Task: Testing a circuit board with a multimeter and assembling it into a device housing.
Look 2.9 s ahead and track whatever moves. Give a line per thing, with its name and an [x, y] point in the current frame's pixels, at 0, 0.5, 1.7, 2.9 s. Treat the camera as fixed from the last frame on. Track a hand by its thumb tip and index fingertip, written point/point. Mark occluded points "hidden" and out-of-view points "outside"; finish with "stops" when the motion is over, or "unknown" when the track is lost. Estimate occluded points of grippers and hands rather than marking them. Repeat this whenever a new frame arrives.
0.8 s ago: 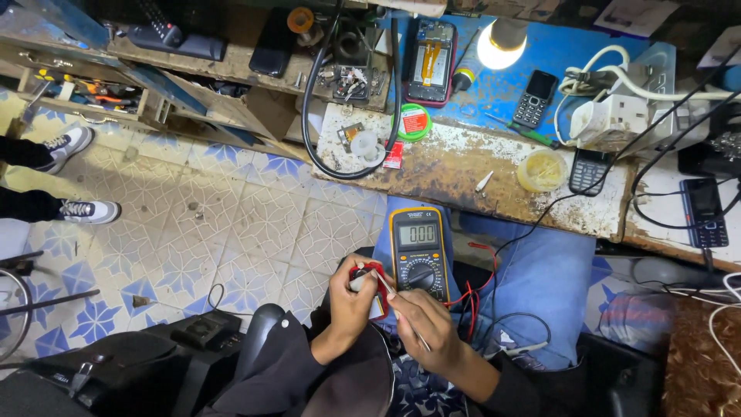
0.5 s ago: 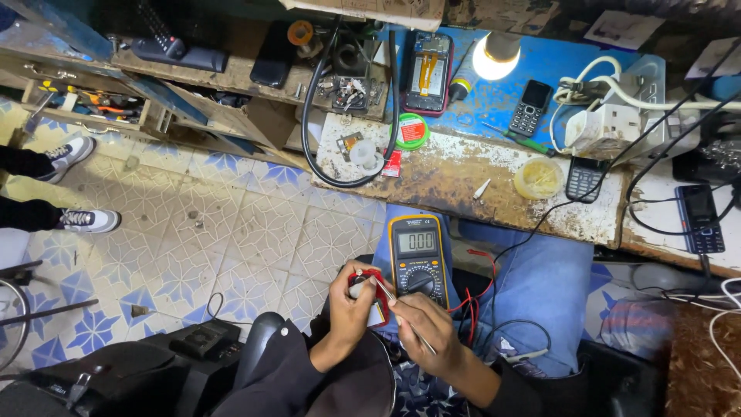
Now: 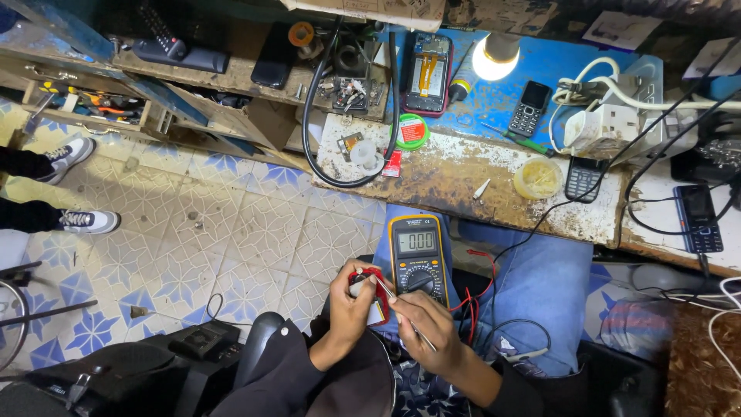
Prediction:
metal tweezers: [404, 313] [405, 313] [409, 313] [505, 236]
right hand: [401, 312]/[391, 303] [402, 312]/[392, 303] [403, 311]/[392, 300] [499, 241]/[495, 228]

